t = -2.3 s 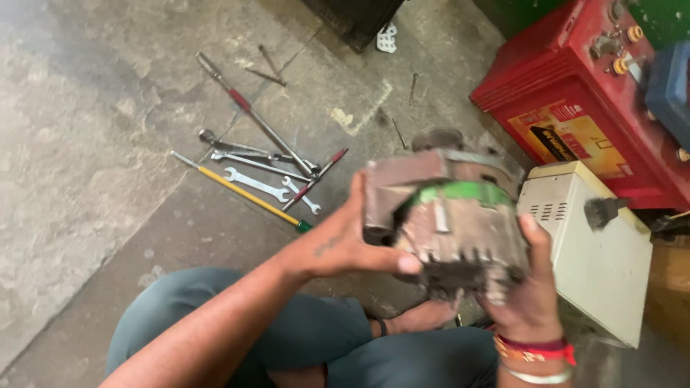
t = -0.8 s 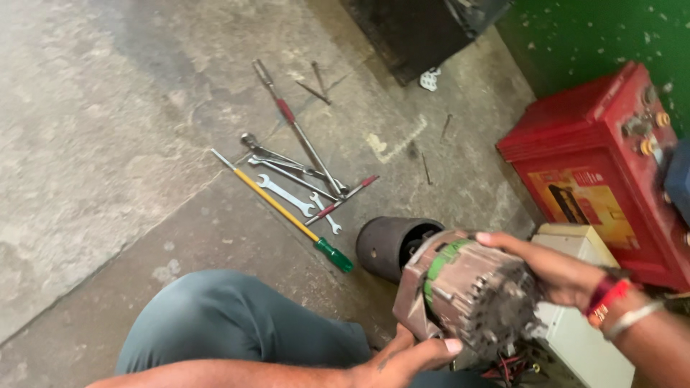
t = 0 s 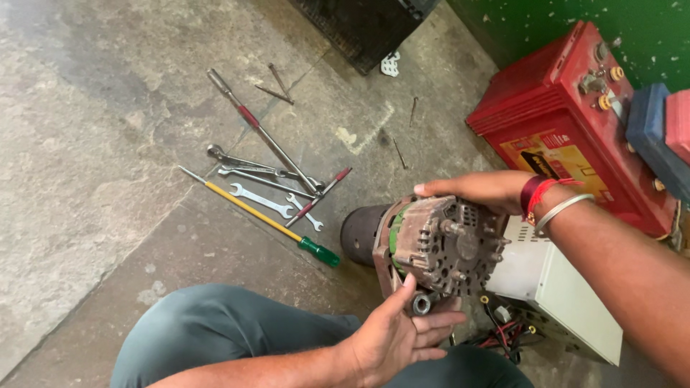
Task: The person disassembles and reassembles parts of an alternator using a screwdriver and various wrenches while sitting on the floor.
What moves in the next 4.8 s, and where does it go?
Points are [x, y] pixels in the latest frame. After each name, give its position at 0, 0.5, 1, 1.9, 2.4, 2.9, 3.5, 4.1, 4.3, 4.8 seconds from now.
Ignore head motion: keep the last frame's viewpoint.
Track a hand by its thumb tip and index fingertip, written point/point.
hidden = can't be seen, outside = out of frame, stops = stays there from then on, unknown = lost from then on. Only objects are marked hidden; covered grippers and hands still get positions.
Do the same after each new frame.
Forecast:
alternator: [440, 248] [423, 236] [423, 236] [423, 236] [423, 236] [423, 236] [423, 236] [423, 236] [423, 236] [414, 234]
double-ended ring spanner: [267, 182] [267, 182] [267, 182] [267, 182] [277, 189] [264, 198] [390, 280] outside outside [422, 377]
left hand: [406, 275]/[443, 295] [373, 305]/[370, 296] [283, 165]/[274, 155] [242, 166]/[234, 166] [272, 193]/[284, 180] [253, 192]/[242, 192] [394, 278]/[414, 261] [478, 292]/[491, 270] [460, 286]/[475, 266] [458, 286]/[468, 269]
right hand: [418, 189]/[427, 214] [466, 239]/[450, 234] [431, 263]/[427, 265] [427, 259]/[423, 253] [426, 253]/[420, 247] [432, 254]/[425, 249] [442, 374]/[417, 335] outside outside outside

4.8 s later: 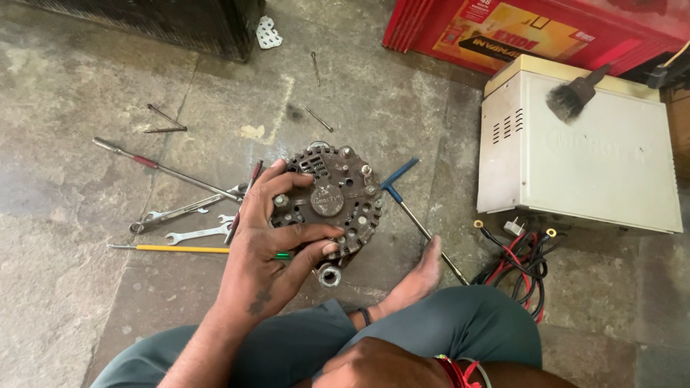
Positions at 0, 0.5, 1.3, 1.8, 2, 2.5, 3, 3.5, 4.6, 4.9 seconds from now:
alternator: [327, 205] [331, 206] [340, 209] [337, 204] [337, 204] [338, 203] [333, 203] [339, 203] [352, 196] [350, 195]
double-ended ring spanner: [338, 350] [334, 331] [292, 342] [316, 325] [317, 323] [307, 320] [323, 320] [400, 277] [241, 298] [385, 327]
small metal nut: [336, 238] [336, 238] [336, 238] [336, 238] [336, 238] [336, 238] [338, 240] [337, 235] [348, 234] [351, 226]
left hand: [335, 252]/[337, 231] [310, 243]/[325, 218] [282, 240]/[313, 208] [318, 258]/[328, 233] [321, 257]/[329, 233] [322, 281]/[331, 219] [358, 262]/[340, 233] [336, 270]/[322, 236] [319, 254]/[288, 162] [334, 260]/[334, 220]
right hand: outside [313, 349]/[322, 385] outside [310, 355]/[293, 348] [307, 361]/[290, 358] [289, 356]/[275, 349] [310, 347]/[279, 333] [442, 295]/[409, 261] [238, 314]/[227, 289] [380, 350]/[376, 333]

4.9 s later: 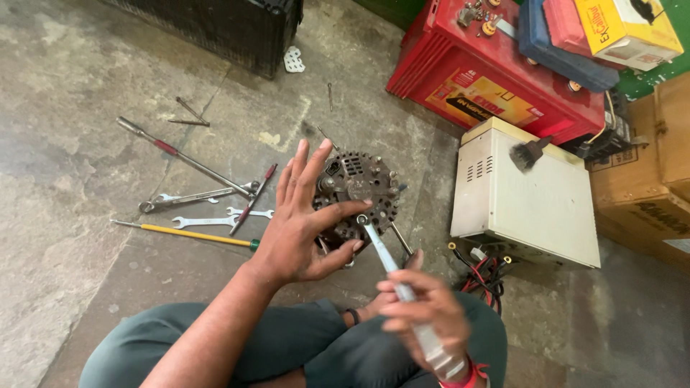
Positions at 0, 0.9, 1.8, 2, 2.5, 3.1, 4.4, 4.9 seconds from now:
double-ended ring spanner: [404, 291] [438, 200] [360, 272] stops
small metal nut: [362, 220] hidden hidden hidden [352, 230] hidden [354, 228] [362, 220]
left hand: [358, 240]/[363, 205] [362, 237]/[348, 216] [357, 252]/[343, 219] [360, 251]/[335, 214] [353, 250]/[343, 202] [347, 249]/[344, 206] [86, 148]/[94, 106] [130, 141]/[144, 107]
right hand: [395, 315]/[392, 301] [456, 181]/[447, 179] [411, 189]/[414, 188] [368, 215]/[382, 206] [346, 231]/[359, 218] [350, 241]/[355, 216] [354, 235]/[363, 219] [365, 224]/[368, 214]

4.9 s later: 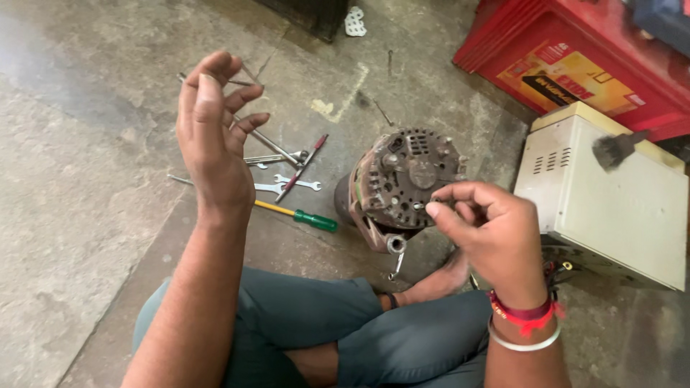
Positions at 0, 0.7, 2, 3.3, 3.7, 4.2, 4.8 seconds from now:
alternator: [408, 183] [408, 183] [408, 183] [412, 178] [408, 176] [420, 174] [422, 174]
double-ended ring spanner: [400, 261] [400, 261] [400, 261] [400, 261] [400, 261] [417, 240] [582, 227]
small metal nut: [433, 202] [610, 221] [597, 212] stops
left hand: [211, 87]/[223, 54] [403, 201]/[414, 170] [376, 170]/[371, 115] [392, 226]/[360, 98] [395, 227]/[390, 121] [415, 226]/[419, 188] [417, 227]/[425, 192]
right hand: [432, 206]/[436, 196] [590, 216]/[598, 218] [595, 222]/[601, 206] [487, 128]/[454, 152] [460, 157]/[464, 170] [425, 202]/[430, 212] [560, 259]/[540, 238]

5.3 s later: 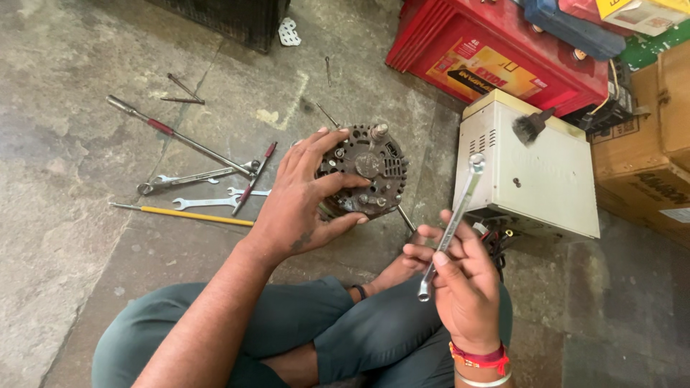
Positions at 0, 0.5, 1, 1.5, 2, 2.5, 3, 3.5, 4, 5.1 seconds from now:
double-ended ring spanner: [451, 228] [386, 289] [328, 281] [312, 272] [377, 281] [369, 287] [289, 249] [355, 287] [343, 289] [410, 288]
right hand: [443, 253]/[445, 212] [391, 276]/[374, 279] [341, 264]/[326, 249] [331, 238]/[304, 240] [376, 253]/[350, 271] [373, 278]/[356, 288] [330, 214]/[280, 225] [361, 236]/[325, 244] [363, 244]/[329, 256] [412, 249]/[381, 261]

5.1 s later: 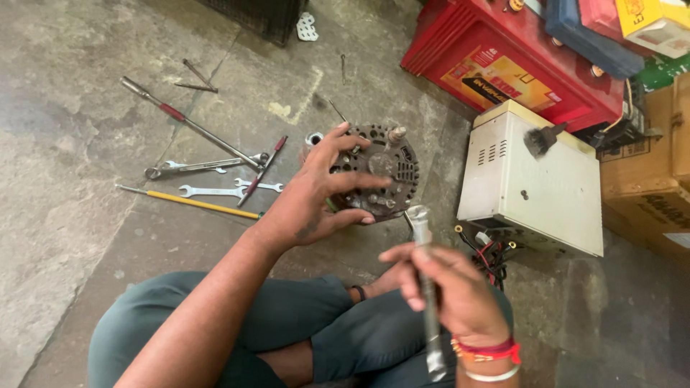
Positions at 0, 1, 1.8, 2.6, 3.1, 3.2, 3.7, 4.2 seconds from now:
double-ended ring spanner: [428, 291] [447, 278] [413, 234] stops
left hand: [370, 223]/[382, 184] [366, 225]/[375, 190] [363, 207]/[371, 189] [356, 198]/[364, 183] [357, 199]/[360, 175] [359, 195]/[360, 176] [360, 201]/[356, 172] [356, 197]/[352, 176]
right hand: [426, 251]/[393, 261] [445, 233]/[415, 247] [395, 208]/[406, 178] [387, 207]/[407, 180] [383, 210]/[400, 184] [384, 208]/[403, 181] [390, 207]/[405, 182] [391, 210]/[405, 184]

